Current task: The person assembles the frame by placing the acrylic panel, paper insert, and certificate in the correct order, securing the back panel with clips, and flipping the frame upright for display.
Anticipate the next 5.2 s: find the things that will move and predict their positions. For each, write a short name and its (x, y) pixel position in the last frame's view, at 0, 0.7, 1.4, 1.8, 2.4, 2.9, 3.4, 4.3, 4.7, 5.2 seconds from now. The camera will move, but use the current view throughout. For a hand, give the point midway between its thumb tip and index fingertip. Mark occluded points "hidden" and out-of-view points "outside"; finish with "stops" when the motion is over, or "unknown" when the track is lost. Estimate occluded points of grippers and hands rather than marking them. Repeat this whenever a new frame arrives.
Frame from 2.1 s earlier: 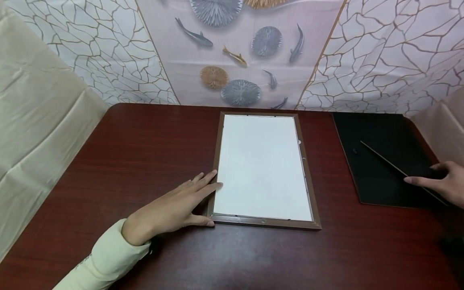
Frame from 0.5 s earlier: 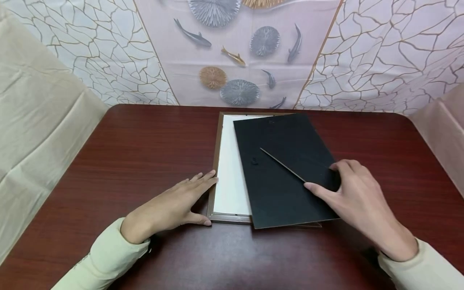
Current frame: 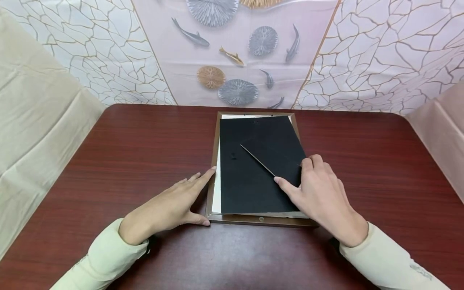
left hand: (217, 194) (218, 195) (219, 199) (220, 203) (224, 198) stops
right hand: (295, 176) (287, 180) (283, 181) (285, 183) (293, 193) (294, 193) (292, 193) (291, 195) (291, 194) (303, 183)

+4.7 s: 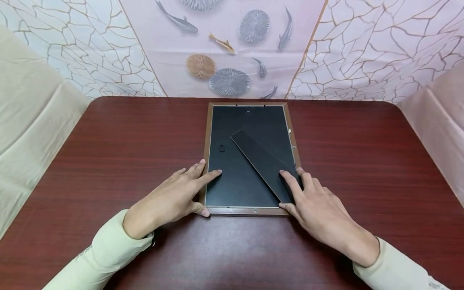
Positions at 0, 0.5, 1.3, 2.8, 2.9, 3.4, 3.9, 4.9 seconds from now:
right hand: (285, 187) (297, 175) (294, 180) (290, 139) (290, 139) (289, 140) (287, 143) (269, 109)

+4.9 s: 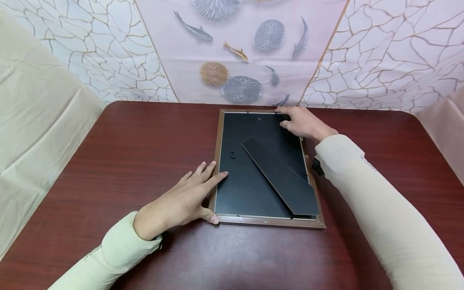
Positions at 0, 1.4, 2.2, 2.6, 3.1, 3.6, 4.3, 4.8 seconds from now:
right hand: (281, 116) (283, 119) (255, 113) (255, 115) (255, 117) (254, 119) (251, 126) (233, 177)

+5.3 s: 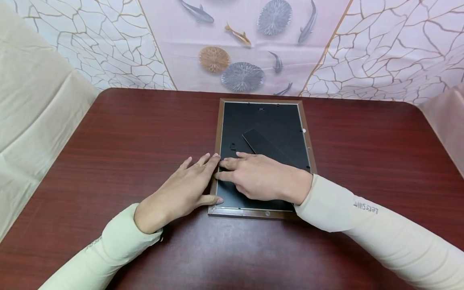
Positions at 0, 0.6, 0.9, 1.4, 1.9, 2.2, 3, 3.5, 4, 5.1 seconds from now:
right hand: (231, 179) (233, 179) (235, 179) (239, 181) (239, 182) (234, 190) (233, 186) (233, 183) (256, 167) (277, 117)

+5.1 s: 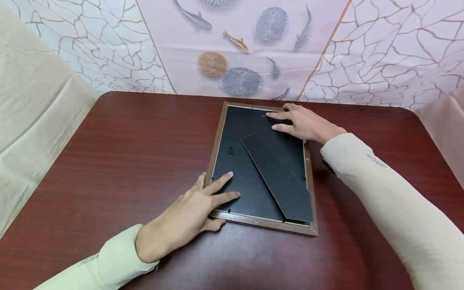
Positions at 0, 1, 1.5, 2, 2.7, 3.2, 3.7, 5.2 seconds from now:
black back panel with stand: (262, 160) (261, 148) (256, 128) (260, 125) (271, 122) (277, 123) (282, 125) (276, 125)
brown wooden picture frame: (262, 162) (261, 151) (254, 128) (258, 124) (269, 119) (277, 115) (283, 116) (277, 114)
left hand: (236, 206) (215, 174) (198, 125) (198, 123) (205, 119) (200, 121) (199, 120) (217, 109)
right hand: (275, 121) (305, 123) (309, 118) (306, 121) (265, 142) (275, 159) (279, 170) (390, 125)

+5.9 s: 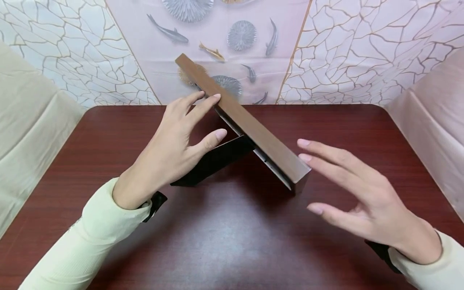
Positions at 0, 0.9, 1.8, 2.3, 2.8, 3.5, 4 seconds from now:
brown wooden picture frame: (247, 128) (254, 143) (248, 143) (245, 139) (242, 131) (240, 127) (244, 120)
left hand: (227, 115) (249, 138) (239, 197) (190, 142) (182, 118) (170, 118) (173, 112)
right hand: (309, 180) (271, 138) (275, 71) (306, 83) (316, 102) (316, 130) (315, 122)

